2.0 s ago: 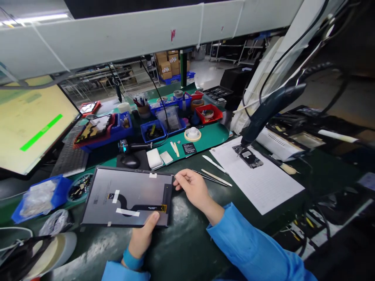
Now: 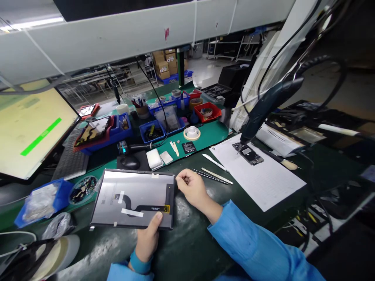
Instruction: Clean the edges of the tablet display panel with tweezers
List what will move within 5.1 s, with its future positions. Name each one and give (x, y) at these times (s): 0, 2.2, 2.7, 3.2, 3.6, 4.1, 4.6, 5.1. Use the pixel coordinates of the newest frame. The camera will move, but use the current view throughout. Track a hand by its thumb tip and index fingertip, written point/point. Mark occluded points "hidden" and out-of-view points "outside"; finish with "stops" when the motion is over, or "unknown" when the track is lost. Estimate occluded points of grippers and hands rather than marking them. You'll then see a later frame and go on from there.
tablet display panel: (135, 199) hidden hidden hidden (119, 203) (128, 201) stops
metal tweezers: (213, 177) (213, 177) (213, 177) (198, 172) (186, 176) (176, 175) (175, 176) (175, 178)
right hand: (176, 179)/(177, 181) (174, 171)/(171, 170) (186, 163)/(183, 165) (200, 175)/(201, 172) (187, 178)/(187, 179) (177, 177)/(174, 175) (177, 178)/(173, 176) (175, 181)/(170, 177)

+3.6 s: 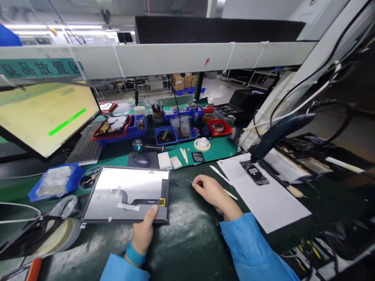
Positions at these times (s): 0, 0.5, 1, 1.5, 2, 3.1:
tablet display panel: (129, 195) (136, 195) stops
metal tweezers: (195, 183) (188, 178) (187, 179) (187, 181) (186, 179) (186, 182)
right hand: (195, 185)/(194, 186) (188, 181)/(185, 178) (187, 182)/(184, 179) (185, 184)/(181, 180) (188, 181)/(181, 176) (185, 184)/(180, 181)

